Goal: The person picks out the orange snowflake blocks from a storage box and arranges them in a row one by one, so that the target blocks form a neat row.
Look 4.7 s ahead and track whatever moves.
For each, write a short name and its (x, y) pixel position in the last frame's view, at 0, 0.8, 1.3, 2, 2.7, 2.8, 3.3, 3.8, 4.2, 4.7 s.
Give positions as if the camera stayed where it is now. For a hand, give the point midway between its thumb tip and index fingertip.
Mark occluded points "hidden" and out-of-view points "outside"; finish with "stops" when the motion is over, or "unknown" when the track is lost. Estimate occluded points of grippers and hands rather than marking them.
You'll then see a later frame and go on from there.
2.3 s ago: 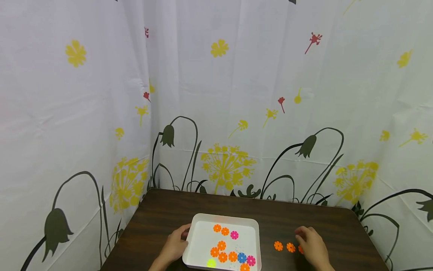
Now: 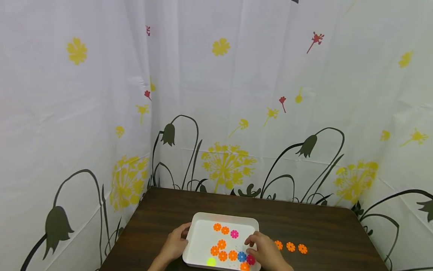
orange snowflake block: (245, 266) (245, 266) (245, 266) (246, 266) (247, 248) (248, 247) (252, 243) (260, 238) (266, 236) (273, 234)
right hand: (236, 247) (233, 264) (232, 265) (233, 265) (235, 249) (235, 248) (239, 243) (247, 238) (253, 233) (259, 232)

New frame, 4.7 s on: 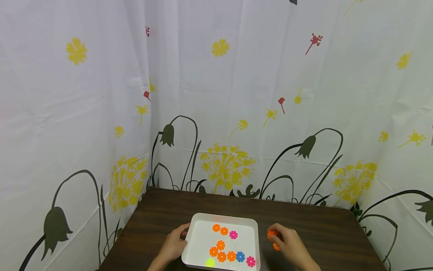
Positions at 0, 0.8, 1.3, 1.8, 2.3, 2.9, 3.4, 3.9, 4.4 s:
orange snowflake block: (272, 234) (280, 233) (285, 234) (289, 235) (294, 235) (298, 237) (309, 243) (313, 246) (313, 250)
right hand: (258, 232) (267, 232) (271, 233) (274, 234) (281, 234) (286, 235) (296, 239) (300, 243) (301, 248)

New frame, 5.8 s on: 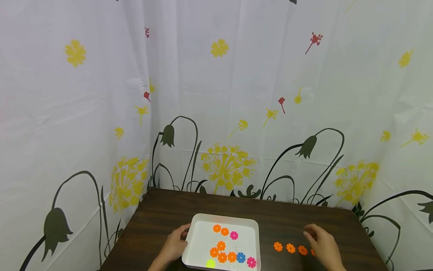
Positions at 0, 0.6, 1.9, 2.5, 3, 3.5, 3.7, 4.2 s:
right hand: (293, 229) (274, 221) (248, 219) (236, 221) (230, 227) (224, 239) (222, 241) (222, 250)

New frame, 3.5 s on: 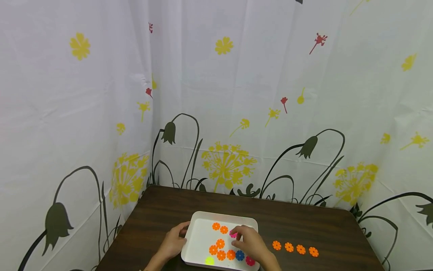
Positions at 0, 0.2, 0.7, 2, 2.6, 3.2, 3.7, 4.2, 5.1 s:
orange snowflake block: (231, 254) (231, 254) (231, 254) (231, 252) (242, 242) (253, 234) (265, 233) (270, 232) (286, 233)
right hand: (223, 237) (222, 239) (221, 248) (220, 252) (229, 242) (240, 233) (251, 231) (257, 229) (272, 231)

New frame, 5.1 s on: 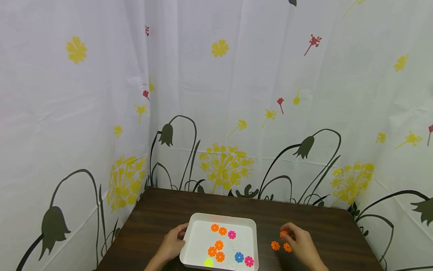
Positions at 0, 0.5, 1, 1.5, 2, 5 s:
orange snowflake block: (284, 233) (290, 233) (299, 234) (308, 239) (314, 241) (323, 254)
right hand: (271, 231) (277, 231) (286, 231) (295, 234) (301, 236) (310, 242)

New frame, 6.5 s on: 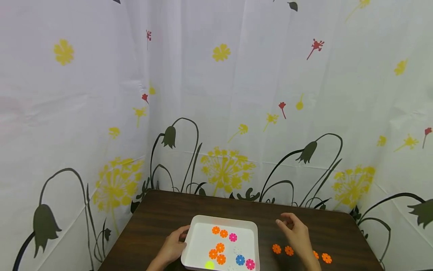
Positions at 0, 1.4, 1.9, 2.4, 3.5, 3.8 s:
right hand: (269, 216) (245, 207) (234, 211) (226, 215) (214, 248) (214, 257)

